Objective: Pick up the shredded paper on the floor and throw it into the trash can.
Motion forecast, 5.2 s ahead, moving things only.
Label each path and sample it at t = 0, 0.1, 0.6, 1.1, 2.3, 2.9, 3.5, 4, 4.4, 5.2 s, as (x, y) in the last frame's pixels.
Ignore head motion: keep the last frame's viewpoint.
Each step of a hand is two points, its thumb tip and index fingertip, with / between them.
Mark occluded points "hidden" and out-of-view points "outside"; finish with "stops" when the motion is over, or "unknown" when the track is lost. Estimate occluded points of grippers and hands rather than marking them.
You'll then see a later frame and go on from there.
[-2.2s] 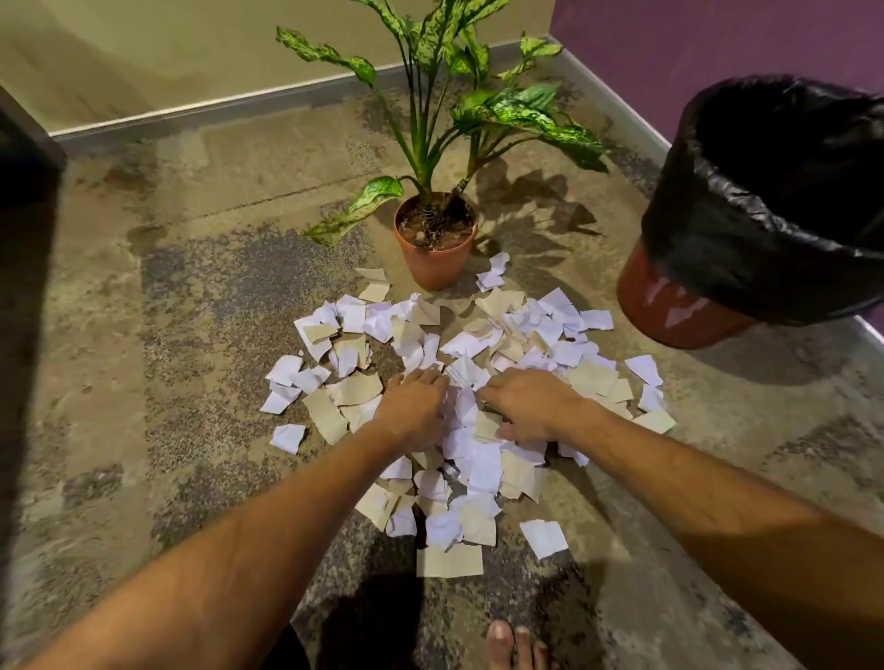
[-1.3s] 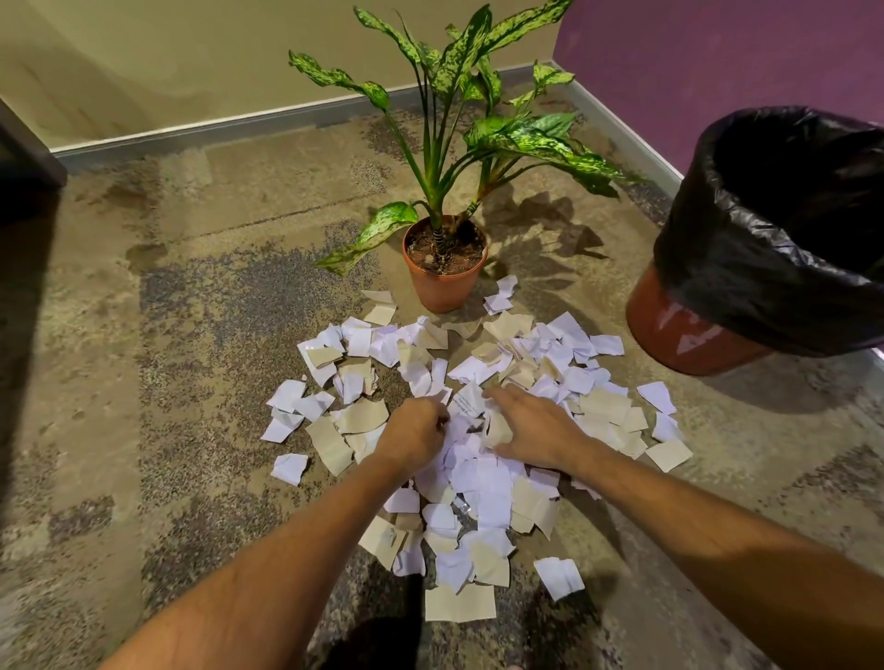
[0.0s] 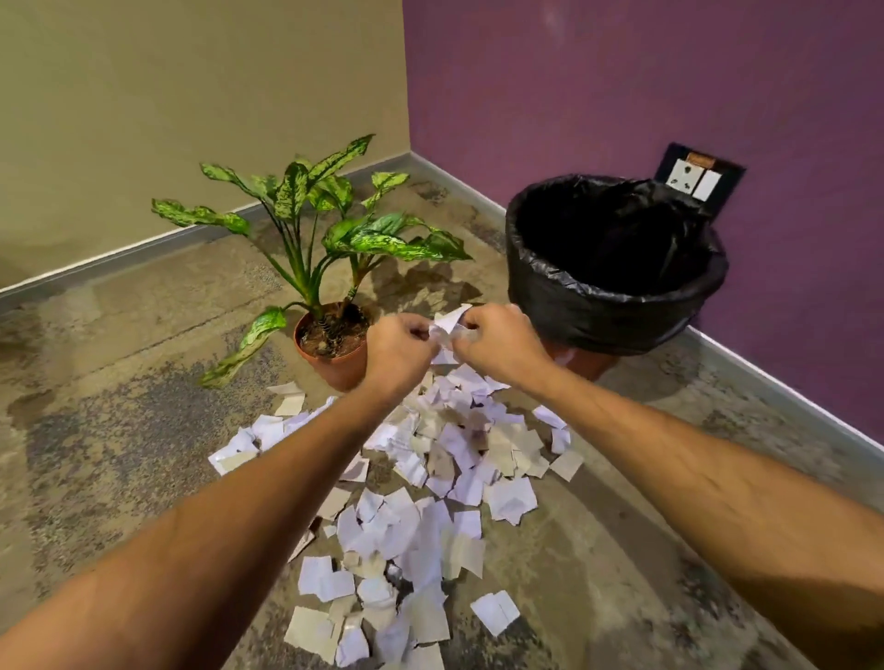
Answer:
handful of paper scraps: (447, 332) (466, 305) (602, 205) hidden hidden hidden hidden hidden hidden hidden
handful of paper scraps: hidden hidden hidden hidden (476, 475) (470, 465) (480, 415) (573, 229) hidden hidden
left hand: (436, 341)/(440, 344) (460, 311)/(465, 311) (584, 223)/(590, 200) (542, 287)/(549, 243) (464, 512)/(470, 441) (430, 468)/(450, 455) (458, 396)/(474, 392) (548, 218)/(561, 212) (570, 245)/(603, 212) (510, 287)/(533, 261)
right hand: (453, 337)/(468, 351) (479, 307)/(483, 316) (599, 216)/(609, 230) (595, 277)/(605, 246) (497, 520)/(499, 467) (504, 481)/(485, 435) (506, 429)/(498, 426) (592, 256)/(586, 243) (610, 275)/(603, 246) (539, 348)/(532, 328)

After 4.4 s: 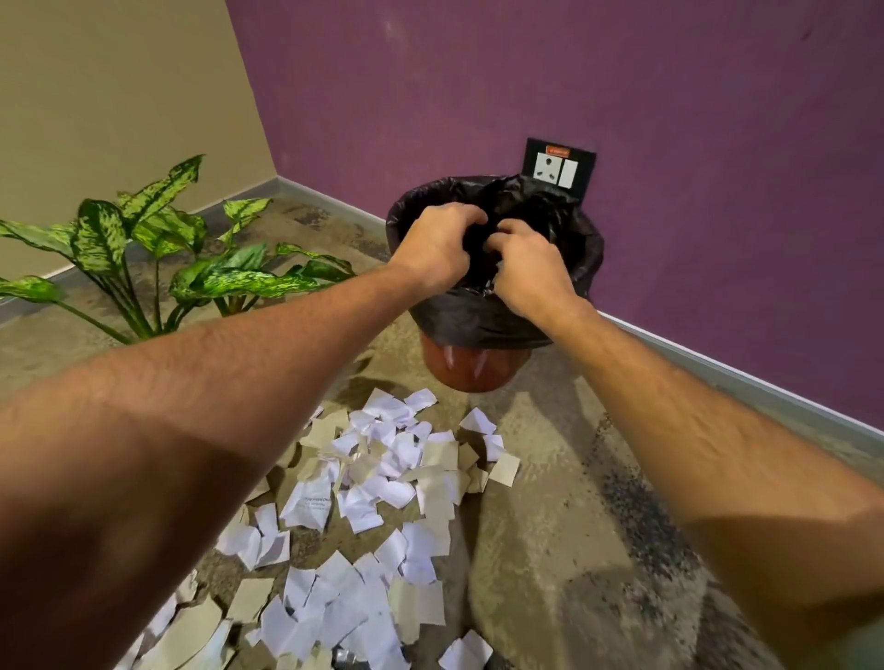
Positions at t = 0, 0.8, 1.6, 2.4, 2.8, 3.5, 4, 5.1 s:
handful of paper scraps: hidden hidden (327, 600) (357, 588) (345, 523) (404, 267) (464, 223) hidden
left hand: (456, 249)/(480, 211) (403, 304)/(421, 272) (338, 509)/(334, 481) (312, 581)/(330, 570) (312, 544)/(324, 523) (374, 254)/(379, 256) (409, 210)/(424, 210) (347, 424)/(357, 391)
right hand: (501, 272)/(488, 244) (448, 363)/(437, 342) (385, 538)/(365, 493) (393, 554)/(369, 550) (393, 522)/(374, 505) (428, 240)/(434, 244) (520, 220)/(513, 190) (363, 416)/(357, 398)

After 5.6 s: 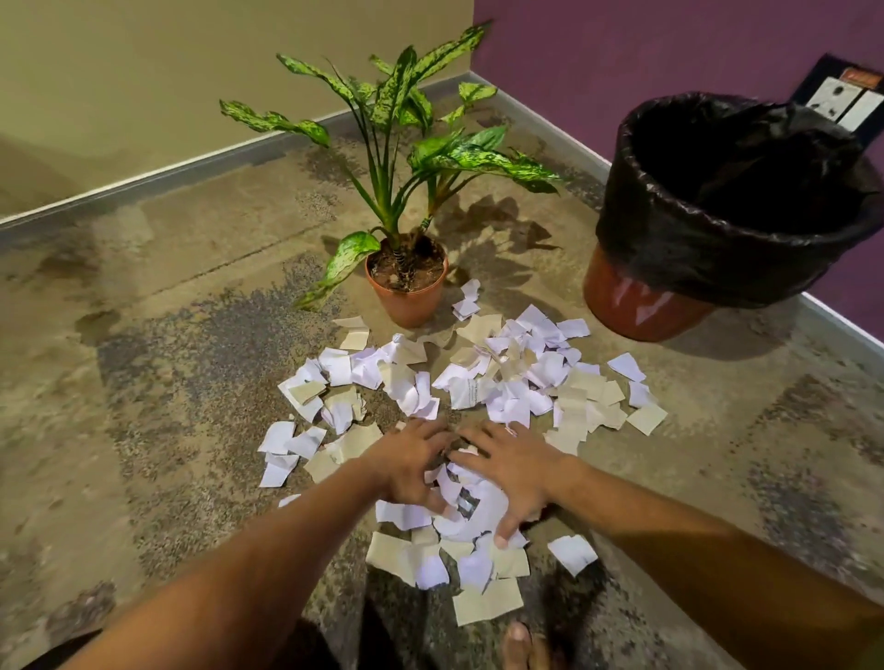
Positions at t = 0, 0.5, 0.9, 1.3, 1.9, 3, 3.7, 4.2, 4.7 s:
handful of paper scraps: (463, 500) (458, 517) (459, 474) (472, 453) (556, 330) hidden hidden hidden hidden
handful of paper scraps: hidden hidden hidden hidden hidden hidden (513, 459) (501, 462) (486, 453)
left hand: (451, 510)/(451, 430) (440, 550)/(445, 458) (419, 452)/(435, 447) (437, 477)/(449, 441) (511, 326)/(526, 325) (688, 167)/(722, 139) (523, 379)/(522, 361) (493, 504)/(486, 430) (461, 475)/(467, 442)
right hand: (501, 542)/(453, 448) (494, 539)/(457, 479) (496, 461)/(469, 426) (504, 440)/(495, 418) (594, 327)/(577, 318) (725, 174)/(779, 125) (557, 392)/(550, 350) (536, 486)/(494, 434) (542, 436)/(494, 408)

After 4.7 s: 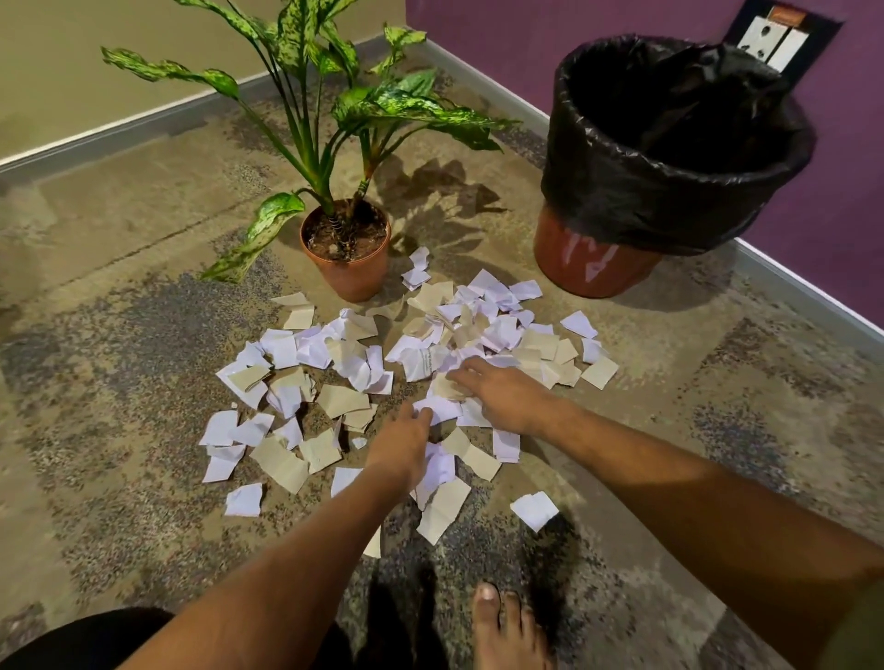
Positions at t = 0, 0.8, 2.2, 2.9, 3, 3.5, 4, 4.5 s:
handful of paper scraps: (442, 421) (447, 352) hidden hidden hidden hidden hidden hidden
handful of paper scraps: hidden hidden (455, 474) (455, 474) (455, 474) (436, 468) (403, 473) (415, 412)
left hand: (420, 447)/(424, 413) (425, 349)/(430, 332) (641, 143)/(659, 79) (459, 474)/(412, 404) (451, 499)/(398, 423) (391, 493)/(361, 410) (357, 521)/(380, 453) (373, 415)/(381, 417)
right hand: (498, 399)/(449, 376) (498, 346)/(484, 351) (700, 85)/(698, 58) (530, 502)/(477, 413) (546, 516)/(480, 430) (468, 447)/(444, 386) (450, 498)/(404, 443) (453, 402)/(434, 398)

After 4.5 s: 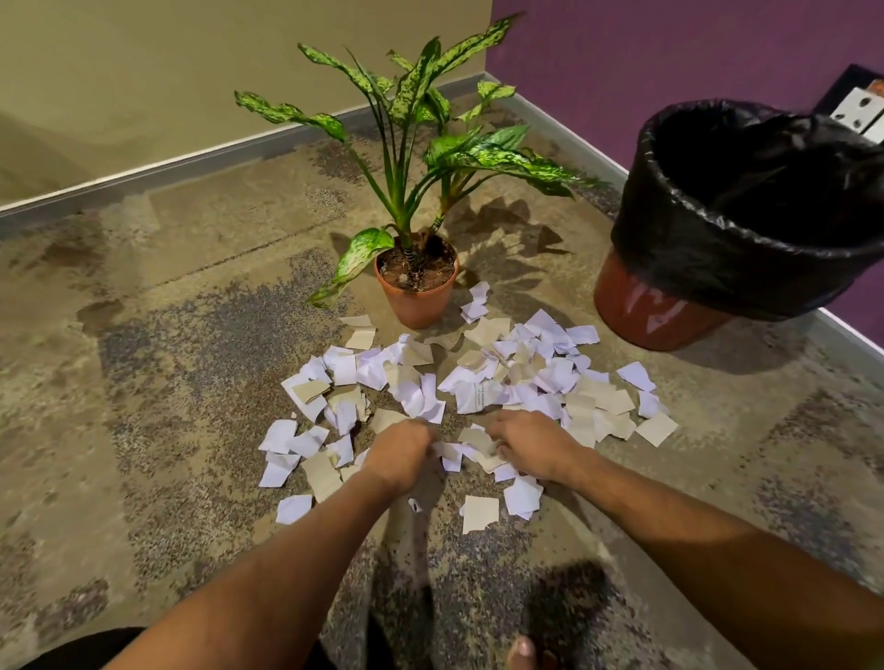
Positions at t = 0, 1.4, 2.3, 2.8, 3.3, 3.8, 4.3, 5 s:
handful of paper scraps: hidden hidden (316, 441) (350, 453) (335, 460) (326, 447) (349, 427) (380, 395)
left hand: (425, 444)/(432, 446) (735, 179)/(747, 108) (444, 410)/(436, 363) (386, 492)/(322, 408) (324, 513)/(278, 423) (303, 471)/(300, 445) (328, 441)/(335, 425) (366, 417)/(372, 421)
right hand: (504, 441)/(485, 434) (786, 205)/(828, 119) (505, 491)/(461, 410) (486, 514)/(417, 462) (400, 477)/(365, 408) (371, 473)/(333, 437) (417, 405)/(393, 395) (429, 402)/(424, 403)

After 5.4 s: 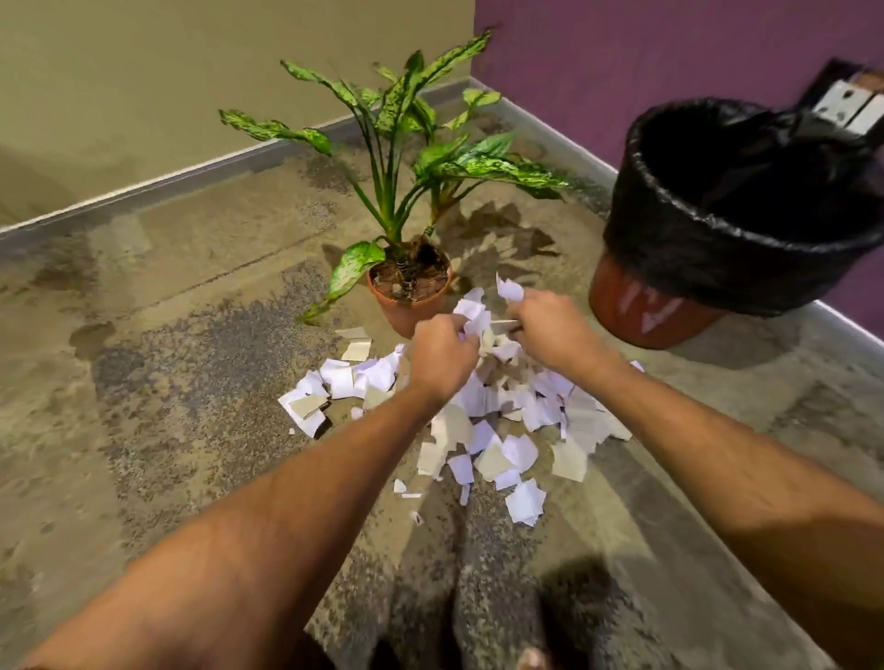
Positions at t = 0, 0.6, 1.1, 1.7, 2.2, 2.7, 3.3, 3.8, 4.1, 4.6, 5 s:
handful of paper scraps: (489, 315) (755, 155) (776, 160) hidden hidden hidden hidden hidden hidden hidden hidden
handful of paper scraps: hidden hidden hidden hidden hidden (491, 442) (460, 430) (459, 431) (454, 426) (466, 412) (501, 379)
left hand: (468, 337)/(470, 349) (682, 161)/(680, 180) (717, 161)/(734, 156) (660, 227)/(695, 188) (476, 429)/(451, 379) (436, 504)/(347, 459) (379, 479)/(296, 479) (449, 483)/(390, 411) (438, 471)/(384, 401) (434, 439)/(447, 428) (466, 385)/(474, 374)
right hand: (523, 329)/(515, 327) (793, 197)/(754, 177) (816, 192)/(805, 150) (712, 211)/(730, 168) (583, 448)/(584, 376) (538, 518)/(545, 424) (488, 506)/(465, 422) (515, 450)/(502, 365) (498, 455)/(462, 381) (505, 404)/(498, 414) (555, 375)/(545, 385)

